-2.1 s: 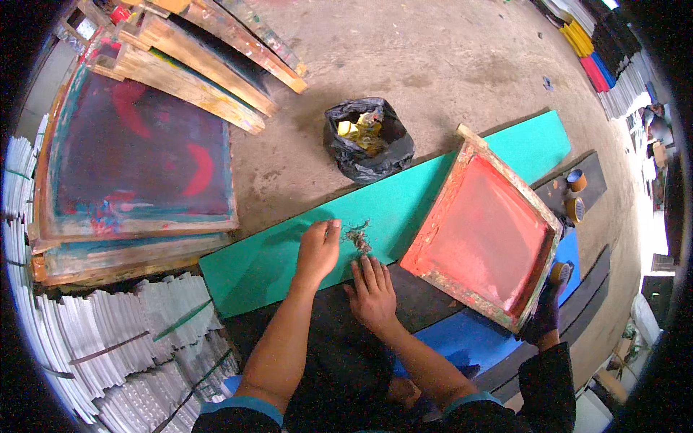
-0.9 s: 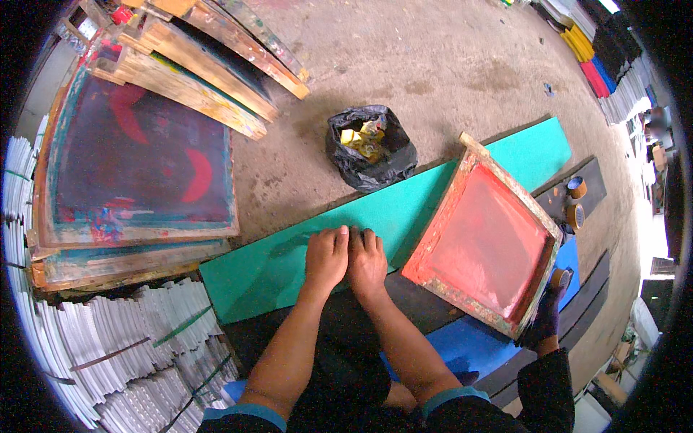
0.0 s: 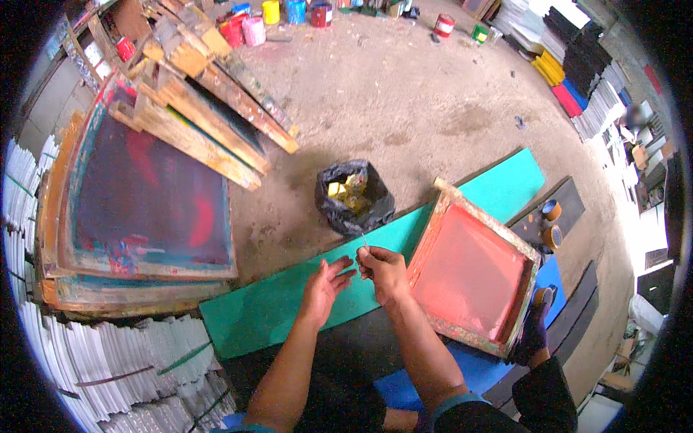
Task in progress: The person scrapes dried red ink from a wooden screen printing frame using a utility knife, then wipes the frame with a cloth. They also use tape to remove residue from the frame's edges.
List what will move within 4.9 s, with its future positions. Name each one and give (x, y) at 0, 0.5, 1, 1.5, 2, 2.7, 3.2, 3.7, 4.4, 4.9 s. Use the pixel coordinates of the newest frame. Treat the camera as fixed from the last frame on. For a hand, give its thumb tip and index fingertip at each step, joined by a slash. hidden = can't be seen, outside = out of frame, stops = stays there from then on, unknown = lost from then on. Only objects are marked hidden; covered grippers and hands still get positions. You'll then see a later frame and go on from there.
clump of dried ink scrapings: (364, 261) (355, 186) hidden hidden hidden hidden hidden hidden hidden hidden
left hand: (323, 260)/(348, 259) (317, 258)/(345, 260) (323, 259)/(341, 262) (327, 259)/(335, 262) (328, 259)/(334, 262) (328, 261)/(330, 275) (331, 261)/(333, 272) (333, 264)/(332, 267) (313, 258)/(318, 268) (331, 265)/(331, 275)
right hand: (361, 248)/(358, 253) (353, 187)/(357, 181) (376, 199)/(367, 186) (364, 263)/(372, 248) (335, 291)/(347, 270) (344, 297)/(363, 275) (367, 262)/(396, 244) (331, 306)/(355, 282) (313, 314)/(323, 286) (340, 318)/(350, 296)

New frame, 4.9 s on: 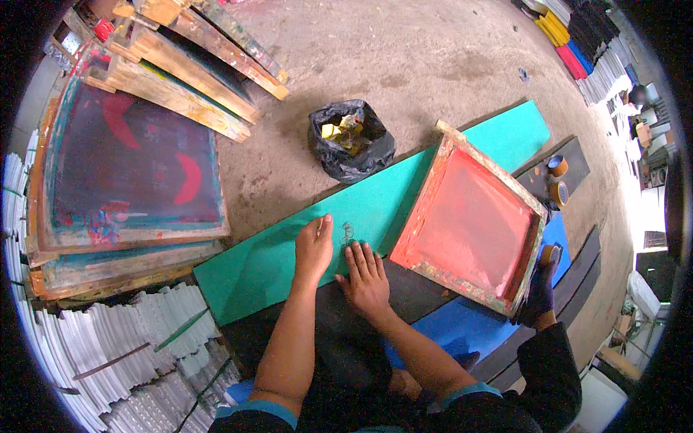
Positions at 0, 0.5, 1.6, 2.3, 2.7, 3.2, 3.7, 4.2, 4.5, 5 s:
wooden screen printing frame with red mesh: (472, 222) (472, 222) (472, 222) (472, 222) (472, 222) (472, 222) (472, 222) (472, 222) (477, 229) (475, 241)
small pinch of dried ink crumbs: (349, 233) (348, 227) (361, 211) hidden hidden hidden hidden hidden hidden hidden
left hand: (327, 214)/(328, 226) (324, 216)/(327, 226) (330, 214)/(338, 214) (330, 215)/(333, 219) (330, 215)/(334, 216) (330, 214)/(335, 217) (333, 211)/(340, 211) (342, 212)/(344, 211) (370, 234)/(362, 223) (393, 258)/(375, 236)
right hand: (340, 273)/(350, 248) (344, 241)/(349, 223) (358, 208)/(363, 211) (359, 154)/(359, 142) (356, 238)/(361, 225) (356, 230)/(360, 226) (359, 211)/(364, 212) (375, 169)/(381, 157) (416, 266)/(429, 254) (432, 286)/(437, 274)

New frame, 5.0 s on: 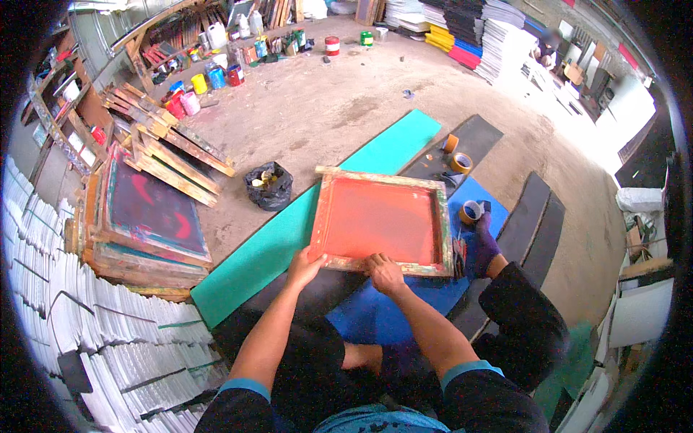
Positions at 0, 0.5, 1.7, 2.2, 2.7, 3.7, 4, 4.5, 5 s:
wooden screen printing frame with red mesh: (381, 222) (376, 249) stops
left hand: (324, 255)/(311, 247) (314, 272)/(305, 274) (320, 273)/(308, 258) (315, 274)/(305, 259) (306, 267)/(304, 261) (312, 252)/(306, 242) stops
right hand: (369, 272)/(369, 262) (372, 298)/(378, 288) (334, 241)/(341, 243) (375, 259)/(379, 260) (336, 281)/(341, 279) (317, 221)/(323, 230) (319, 216)/(323, 222) (313, 221)/(325, 220) (319, 221)/(326, 222)

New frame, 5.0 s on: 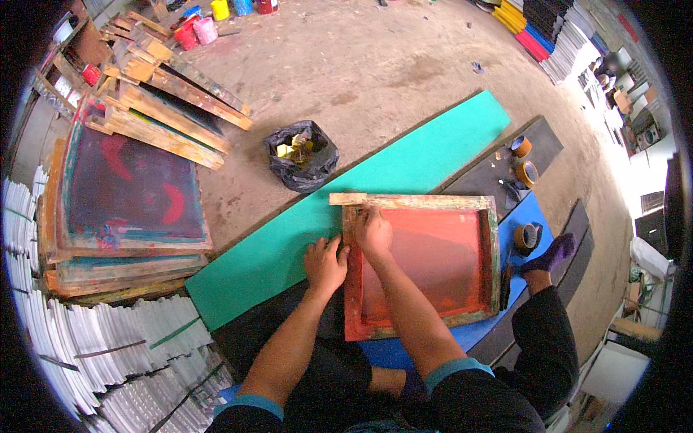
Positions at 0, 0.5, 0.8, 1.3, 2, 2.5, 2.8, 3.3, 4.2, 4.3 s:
right hand: (359, 212)/(366, 213) (369, 216)/(364, 205) (368, 216)/(365, 205) (377, 213)/(373, 202) (374, 212)/(371, 202) (375, 216)/(373, 201) (372, 211)/(371, 200) (379, 224)/(378, 210) (377, 231)/(373, 217) (377, 230)/(372, 216)

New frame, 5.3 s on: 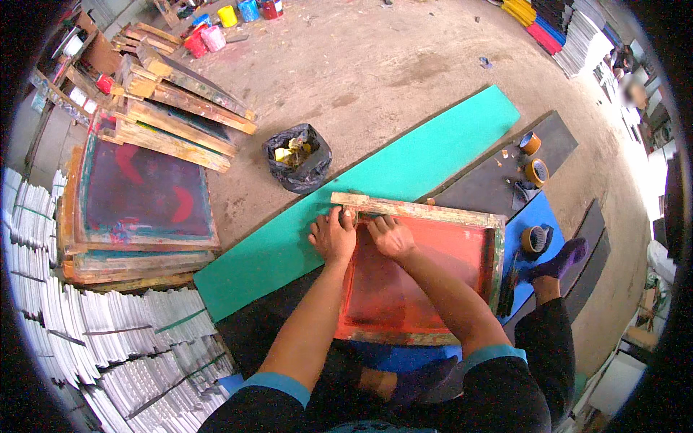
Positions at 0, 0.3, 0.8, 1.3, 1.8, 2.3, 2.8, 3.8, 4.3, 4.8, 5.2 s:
red ink-stained tape strip: hidden hidden (362, 217) (360, 228) (393, 290) (421, 269) (409, 325) (406, 254) (428, 328) (436, 320) (425, 320)
left hand: (346, 213)/(336, 210) (346, 212)/(337, 208) (344, 212)/(334, 207) (340, 212)/(331, 206) (341, 209)/(331, 204) (342, 212)/(333, 199) (346, 223)/(347, 202) (334, 250)/(329, 240) (333, 250)/(329, 240) (337, 252)/(329, 240) (340, 258)/(329, 245)
right hand: (374, 229)/(370, 221) (375, 224)/(372, 218) (365, 226)/(362, 216) (361, 237)/(361, 230) (389, 295)/(392, 293) (415, 278)/(428, 269) (423, 334)/(425, 327) (357, 270)/(357, 253) (381, 332)/(381, 325) (399, 322)/(407, 316) (358, 311)/(362, 294)

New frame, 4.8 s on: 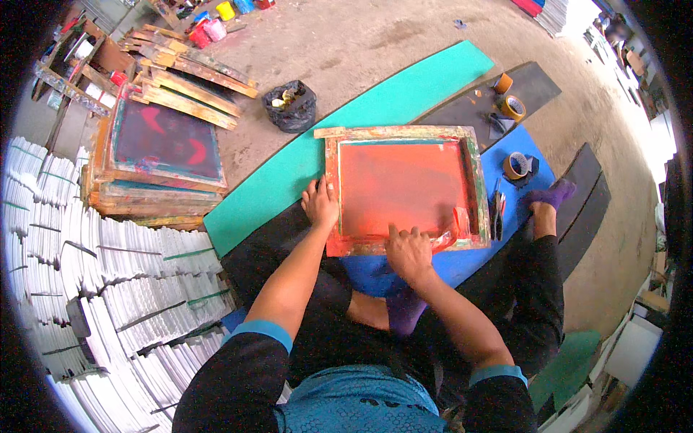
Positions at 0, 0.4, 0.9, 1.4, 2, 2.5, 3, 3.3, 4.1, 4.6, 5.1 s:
red ink-stained tape strip: (424, 241) (412, 239) (396, 205) (473, 209) (403, 224) (382, 230) (367, 207) (363, 192) (316, 166) (284, 157) (294, 159)
left hand: (330, 185)/(323, 177) (333, 191)/(324, 182) (333, 192)/(325, 182) (347, 194)/(330, 179) (390, 215)/(406, 215) (372, 208)/(379, 215) (360, 197)/(365, 201) (363, 188)/(355, 191) (307, 153)/(311, 160) (279, 147)/(293, 151) (275, 143)/(290, 141)
right hand: (387, 243)/(396, 238) (348, 232)/(350, 214) (379, 209)/(379, 213) (500, 193)/(469, 199) (408, 213)/(414, 201) (393, 221)/(393, 227) (364, 205)/(366, 201) (372, 177)/(372, 198) (320, 145)/(322, 163) (285, 159)/(290, 154) (294, 163)/(294, 151)

